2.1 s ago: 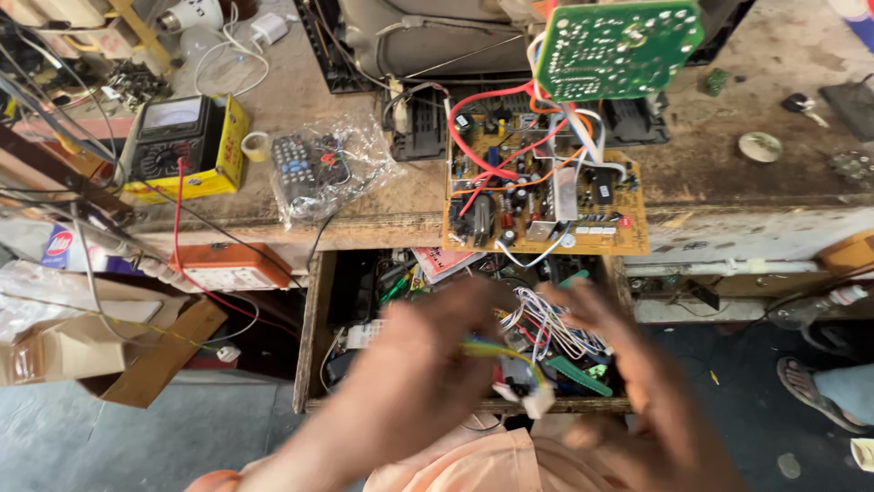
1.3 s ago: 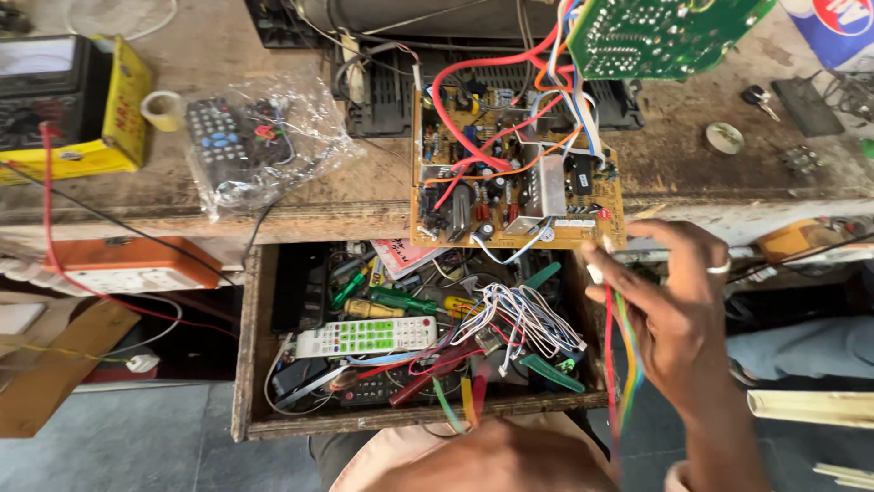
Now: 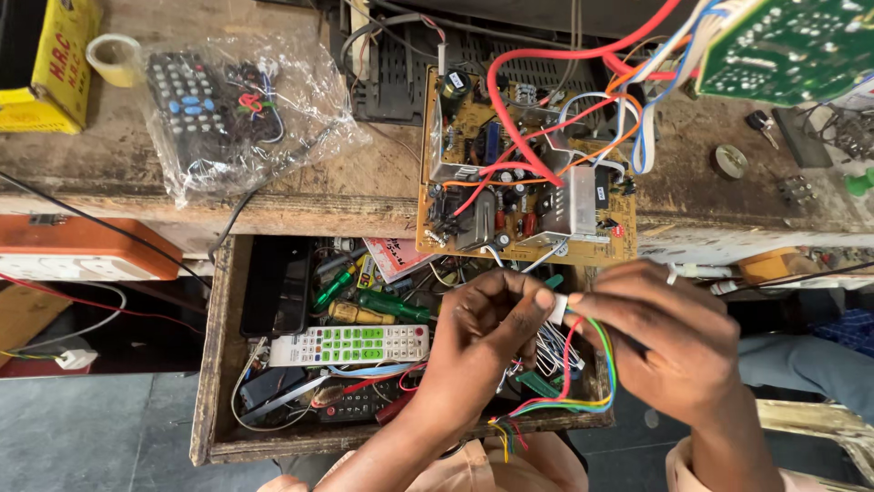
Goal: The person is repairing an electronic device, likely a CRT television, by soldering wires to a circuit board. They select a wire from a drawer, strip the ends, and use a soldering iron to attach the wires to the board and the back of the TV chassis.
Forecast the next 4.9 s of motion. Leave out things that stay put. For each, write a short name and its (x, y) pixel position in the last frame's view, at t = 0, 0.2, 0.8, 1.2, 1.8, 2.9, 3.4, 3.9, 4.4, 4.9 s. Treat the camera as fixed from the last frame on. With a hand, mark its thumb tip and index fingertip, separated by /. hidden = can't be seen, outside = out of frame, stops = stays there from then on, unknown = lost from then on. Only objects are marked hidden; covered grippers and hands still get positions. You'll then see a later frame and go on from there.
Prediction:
multicolored wire harness with white connector: (587, 390) (595, 366) (621, 305) (575, 275) (540, 268) (547, 279) (538, 280) (535, 298) (500, 294) (503, 247)
left hand: (545, 297)/(547, 308) (541, 280)/(549, 286) (552, 255)/(532, 190) (551, 316)/(509, 174) (548, 364)/(528, 260) (551, 358)/(534, 263) (550, 356)/(531, 260) (552, 352)/(542, 284) (530, 327)/(521, 290) (503, 273)/(499, 296)
right hand: (568, 317)/(577, 293) (581, 287)/(581, 264) (614, 218)/(600, 189) (566, 211)/(555, 176) (553, 204)/(537, 170) (561, 205)/(545, 170) (535, 192)/(519, 131) (542, 191)/(536, 152) (544, 198)/(540, 176) (556, 211)/(555, 198)

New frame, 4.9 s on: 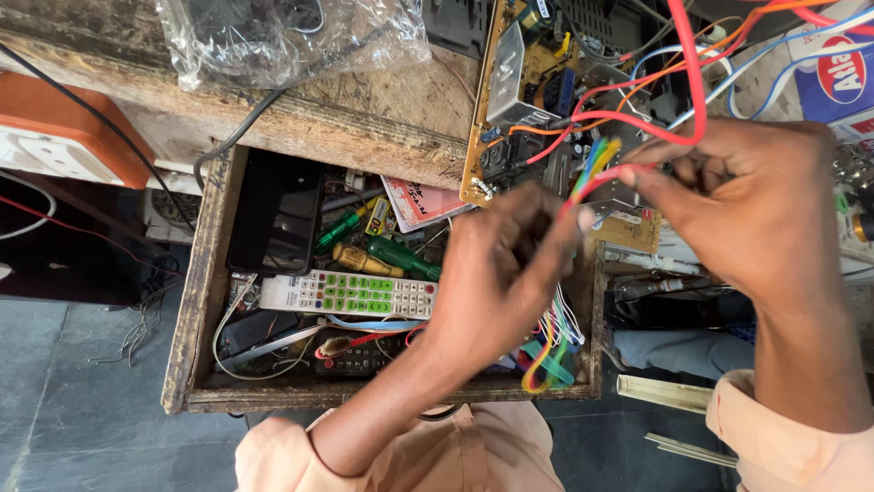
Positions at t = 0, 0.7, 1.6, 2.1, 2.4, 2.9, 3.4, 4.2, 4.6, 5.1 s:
multicolored wire harness with white connector: (574, 198) (554, 203) (559, 197) (557, 192) (550, 191) (587, 253) (645, 307) (642, 328) (715, 308) (655, 324)
left hand: (579, 224)/(563, 250) (558, 215)/(544, 229) (555, 216)/(539, 228) (558, 210)/(542, 226) (551, 208)/(534, 228) (589, 285)/(573, 280) (595, 386)/(585, 373) (622, 314)/(721, 306) (822, 443)/outside outside
right hand: (635, 169)/(640, 154) (630, 178)/(636, 146) (626, 154)/(596, 100) (609, 135)/(597, 117) (603, 138)/(573, 105) (665, 184)/(654, 142) (691, 271)/(659, 293) (657, 316)/(621, 284) (649, 372)/(647, 311) (686, 329)/(658, 308)

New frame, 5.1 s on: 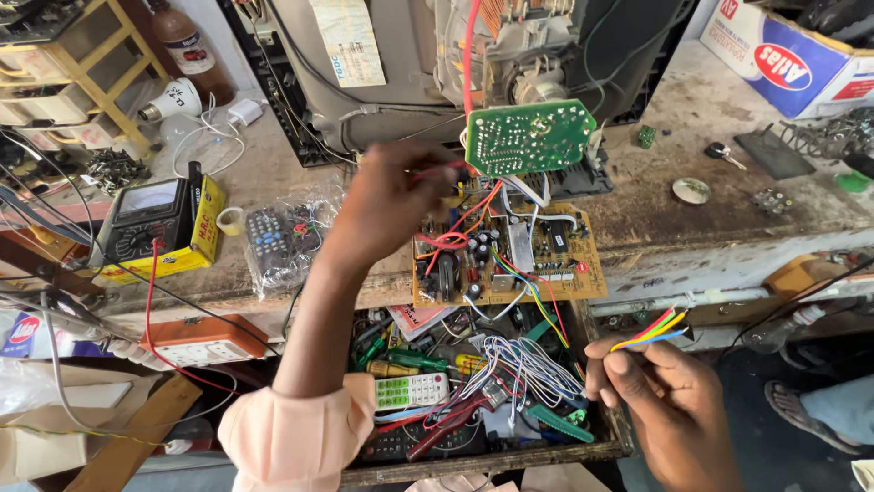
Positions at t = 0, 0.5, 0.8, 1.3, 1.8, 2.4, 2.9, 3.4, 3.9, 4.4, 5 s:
multicolored wire harness with white connector: (594, 364) (557, 290) (537, 276) (586, 309) (565, 317) (580, 324) (587, 329) (583, 325) (578, 324) (583, 314) (592, 323)
left hand: (450, 178)/(457, 168) (416, 173)/(410, 159) (553, 290)/(551, 276) (584, 334)/(583, 322) (544, 357)/(549, 345) (573, 364)/(570, 373) (574, 356)/(576, 348) (577, 357)/(571, 351) (577, 350)/(571, 346) (575, 351)/(571, 346) (565, 351)/(567, 328)
right hand: (617, 359)/(595, 349) (561, 311)/(538, 304) (548, 323)/(538, 316) (629, 315)/(629, 281) (620, 329)/(609, 325) (603, 342)/(606, 302) (618, 332)/(626, 305) (611, 328)/(629, 296) (594, 332)/(608, 297) (608, 317)/(621, 289) (676, 190)/(719, 167)

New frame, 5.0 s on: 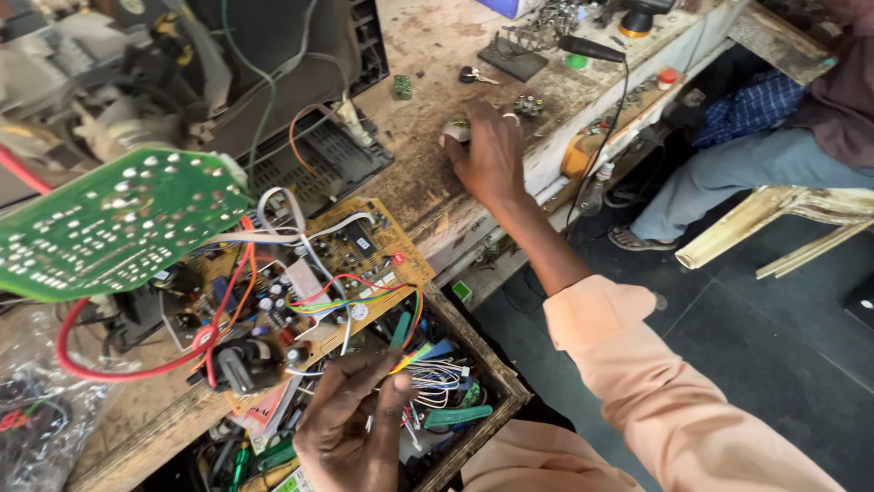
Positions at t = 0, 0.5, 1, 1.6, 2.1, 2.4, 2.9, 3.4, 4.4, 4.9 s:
multicolored wire harness with white connector: (414, 328) (402, 324) (393, 332) (394, 337) (389, 339) (387, 341) (375, 341) (408, 351) stops
small round flux tin: (456, 130) (445, 298) (423, 339) (413, 350) (412, 359) (410, 361) (409, 361) (413, 350) (409, 355) (405, 359)
left hand: (402, 375)/(393, 349) (396, 372)/(392, 362) (399, 370)/(404, 378) (401, 375)/(407, 390) (389, 369)/(397, 381) (382, 368)/(389, 379) (367, 370)/(377, 378) (409, 384)/(416, 395) (411, 372)/(426, 389) (407, 366)/(418, 401)
right hand: (443, 139)/(464, 103) (443, 331)/(446, 264) (429, 368)/(433, 291) (422, 368)/(418, 311) (420, 375)/(418, 319) (422, 375)/(421, 316) (423, 377)/(421, 314) (435, 368)/(437, 297) (438, 368)/(439, 296) (436, 371)/(434, 301)

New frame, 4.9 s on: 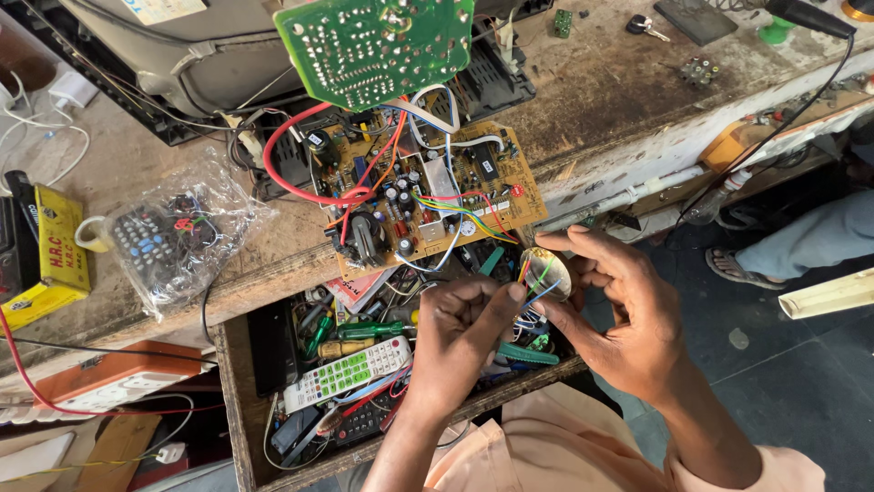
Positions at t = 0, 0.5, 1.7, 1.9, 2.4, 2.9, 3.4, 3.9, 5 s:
multicolored wire harness with white connector: (524, 276) (522, 265) (518, 287) (393, 203) outside (245, 39) (263, 66) (312, 86) (313, 56)
small round flux tin: (546, 273) (543, 275) (685, 129) (638, 95) (596, 116) stops
black-handled soldering iron: (795, 11) (795, 11) (795, 11) (795, 11) (795, 11) (795, 11) hidden hidden outside
left hand: (517, 290)/(513, 326) (511, 275)/(511, 309) (374, 294)/(420, 289) (237, 191)/(311, 189) outside outside outside outside outside
right hand: (544, 303)/(577, 232) (541, 303)/(572, 235) (647, 156)/(693, 113) (606, 112)/(642, 77) (651, 90)/(662, 67) (758, 53)/(746, 61) (803, 19)/(783, 29) (853, 15)/(822, 25) (873, 77)/(808, 81)

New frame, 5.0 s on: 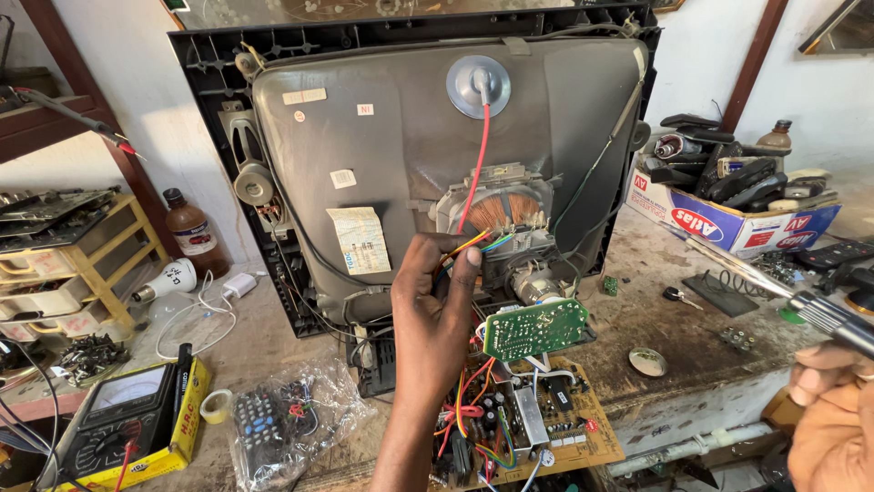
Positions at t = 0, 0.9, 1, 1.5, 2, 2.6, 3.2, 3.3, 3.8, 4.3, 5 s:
multicolored wire harness with white connector: (457, 321) (462, 332) (460, 339) (436, 337) (433, 340) (441, 340) stops
black-handled soldering iron: (813, 307) (755, 315) (745, 316) (693, 314) (677, 318) (667, 313) (654, 309) (650, 308) (647, 311) (646, 318) (634, 338)
left hand: (475, 253)/(473, 258) (479, 252)/(475, 255) (481, 254)/(477, 255) (475, 247)/(477, 258) (473, 242)/(473, 255) (474, 232)/(467, 239) (478, 234)/(466, 236) (479, 235)/(467, 237) (479, 232)/(465, 241) (480, 229)/(471, 220) (481, 227)/(469, 233)
right hand: (869, 376)/(818, 367) (821, 385)/(804, 350) (798, 365)/(797, 338) (724, 347)/(750, 312) (704, 344)/(717, 308) (695, 344)/(709, 308) (680, 339)/(693, 307) (677, 342)/(690, 304) (675, 340)/(690, 306) (671, 341)/(685, 314) (648, 356)/(665, 326)

